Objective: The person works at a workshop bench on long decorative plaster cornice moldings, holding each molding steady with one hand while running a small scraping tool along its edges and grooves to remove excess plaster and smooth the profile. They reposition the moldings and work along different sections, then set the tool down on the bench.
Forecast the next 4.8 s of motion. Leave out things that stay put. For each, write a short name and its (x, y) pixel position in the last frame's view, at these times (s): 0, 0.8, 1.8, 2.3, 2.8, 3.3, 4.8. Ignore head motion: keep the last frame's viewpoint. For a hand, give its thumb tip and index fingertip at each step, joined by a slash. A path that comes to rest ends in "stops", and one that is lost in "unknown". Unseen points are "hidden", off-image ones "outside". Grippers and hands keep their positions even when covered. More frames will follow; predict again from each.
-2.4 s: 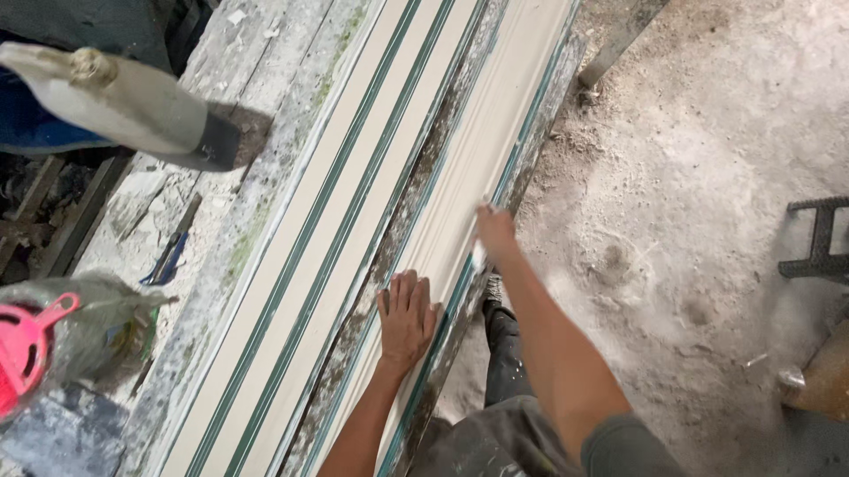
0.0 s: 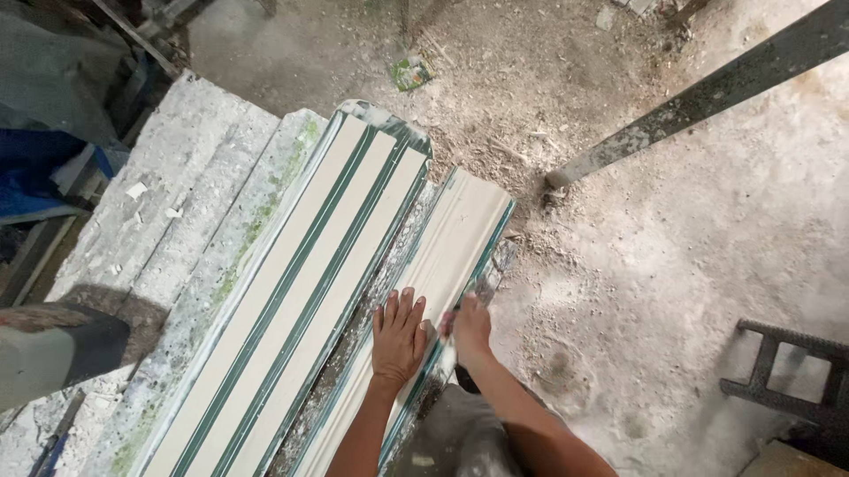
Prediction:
small white-handled scraping knife: (450, 334) (498, 260) (575, 197) (557, 316) (503, 340) (563, 207) (452, 143)
left hand: (422, 325)/(421, 298) (423, 324)/(423, 300) (423, 321)/(423, 296) (424, 323)/(422, 299) (424, 318)/(423, 296) (424, 312)/(423, 290) (368, 329)/(339, 366)
right hand: (476, 284)/(477, 290) (519, 224)/(497, 242) (557, 162)/(566, 169) (529, 301)/(529, 297) (496, 317)/(497, 314) (544, 208)/(540, 193) (458, 149)/(458, 141)

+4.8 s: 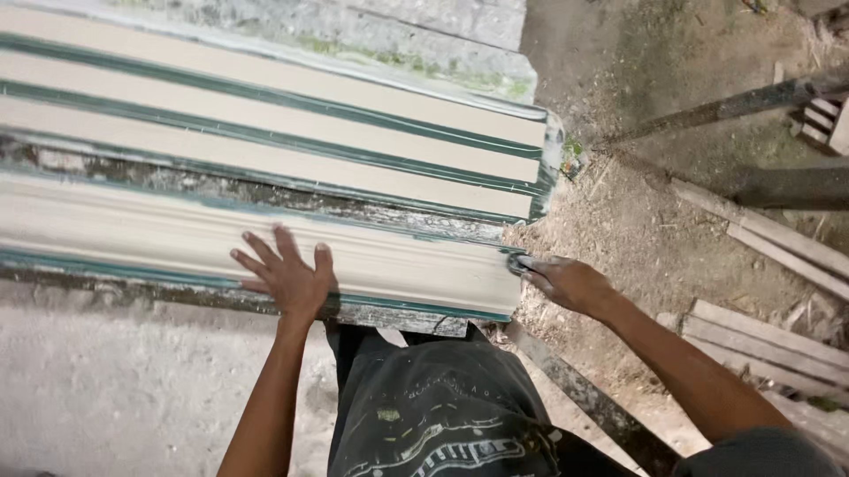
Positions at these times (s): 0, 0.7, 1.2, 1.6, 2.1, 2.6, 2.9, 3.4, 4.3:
small white-handled scraping knife: (528, 268) (424, 240) (360, 230) (464, 243) (350, 219) (168, 190) (176, 193) outside outside
left hand: (319, 247)/(268, 230) (325, 247)/(270, 219) (312, 244)/(255, 219) (281, 229)/(207, 225) (286, 233)/(204, 218) (294, 230)/(217, 219) (225, 217)/(139, 221) (152, 201)/(63, 196) (158, 202)/(117, 194)
right hand: (526, 278)/(531, 271) (438, 259)/(435, 244) (370, 237)/(375, 235) (453, 254)/(449, 235) (343, 232)/(349, 218) (157, 197)/(191, 195) (158, 201)/(179, 190) outside outside

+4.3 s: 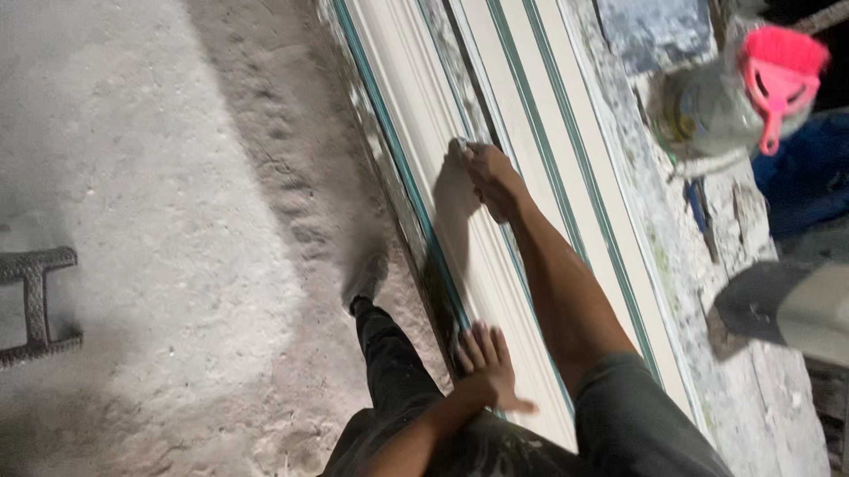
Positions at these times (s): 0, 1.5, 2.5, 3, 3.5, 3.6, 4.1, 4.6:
small white-handled scraping knife: (468, 154) (494, 223) (436, 66) outside outside outside outside outside
left hand: (538, 403)/(493, 330) (390, 26)/outside (390, 28)/outside (380, 32)/outside outside outside outside outside
right hand: (467, 152)/(463, 159) (481, 209)/(489, 208) (425, 55)/(433, 69) outside outside outside outside outside

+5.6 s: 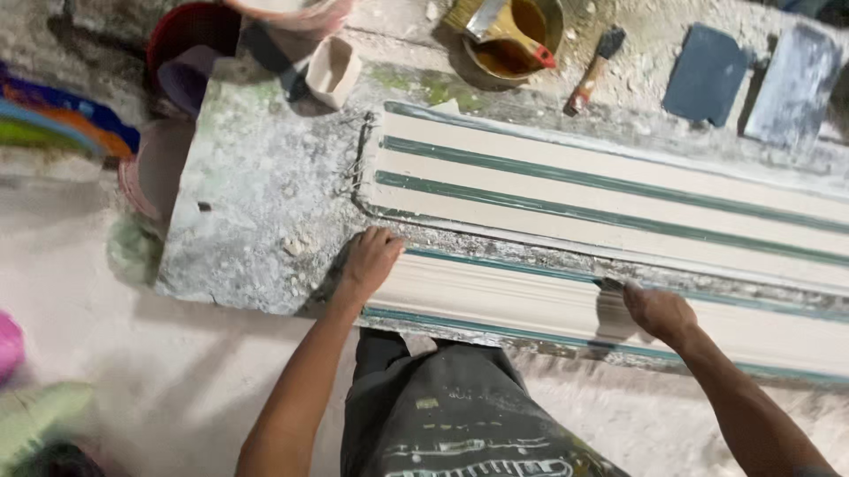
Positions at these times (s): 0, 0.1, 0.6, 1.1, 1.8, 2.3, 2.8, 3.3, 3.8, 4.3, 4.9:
small white-handled scraping knife: (624, 289) (582, 286) (382, 291) (411, 380) (370, 285) (390, 285) (593, 323) (578, 314) (596, 317) (659, 329) (747, 339)
left hand: (398, 250)/(396, 247) (388, 252)/(387, 250) (318, 284)/(312, 236) (330, 287)/(340, 278) (147, 258)/(132, 247) (327, 262)/(333, 246) (492, 318)/(504, 300) (551, 352)/(563, 307) (563, 348)/(567, 319) (565, 343)/(569, 313) (655, 348)/(665, 316)
right hand: (618, 297)/(619, 288) (583, 293)/(583, 294) (379, 305)/(387, 284) (403, 376)/(409, 380) (428, 270)/(422, 268) (439, 274)/(435, 274) (634, 302)/(626, 306) (636, 306)/(616, 306) (653, 305)/(638, 307) (730, 310)/(693, 305) (793, 319)/(773, 319)

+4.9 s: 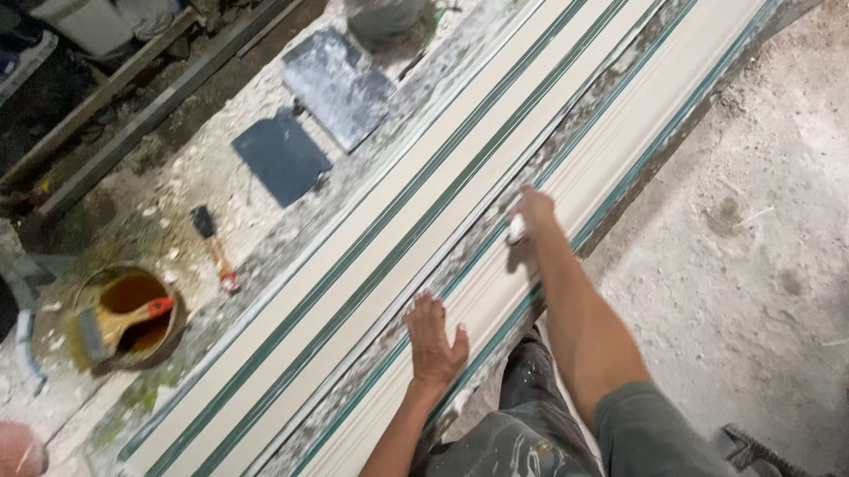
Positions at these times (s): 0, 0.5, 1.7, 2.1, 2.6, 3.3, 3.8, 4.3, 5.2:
small white-handled scraping knife: (517, 224) (589, 175) (591, 137) (553, 182) outside (635, 80) outside outside outside
left hand: (460, 326)/(438, 298) (522, 265)/(497, 238) (521, 269)/(496, 244) (530, 269)/(499, 241) (633, 145)/(598, 120) (629, 149)/(594, 125) (740, 23)/(698, 2) (744, 22)/outside outside
right hand: (518, 179)/(511, 193) (588, 128)/(581, 139) (583, 100)/(578, 111) (572, 133)/(561, 151) outside (652, 34)/(637, 53) outside outside outside

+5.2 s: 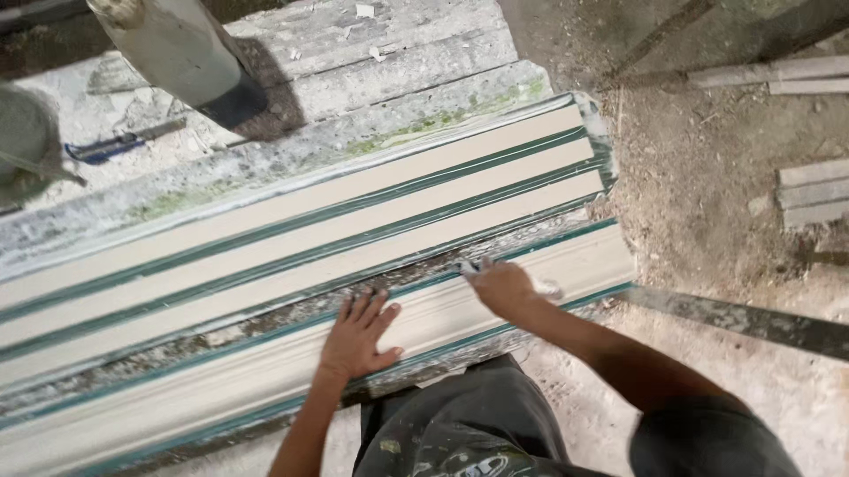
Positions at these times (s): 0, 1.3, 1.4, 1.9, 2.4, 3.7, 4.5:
small white-handled scraping knife: (483, 273) (600, 231) (597, 229) (474, 254) (189, 342) outside (17, 369)
left hand: (401, 349)/(396, 304) (475, 299)/(464, 295) (461, 304)/(449, 299) (383, 335)/(362, 321) (214, 408)/(188, 397) outside outside
right hand: (489, 279)/(467, 264) (608, 247)/(603, 235) (603, 243)/(595, 225) (478, 267)/(475, 255) (174, 355)/(194, 333) outside (8, 377)/(44, 365)

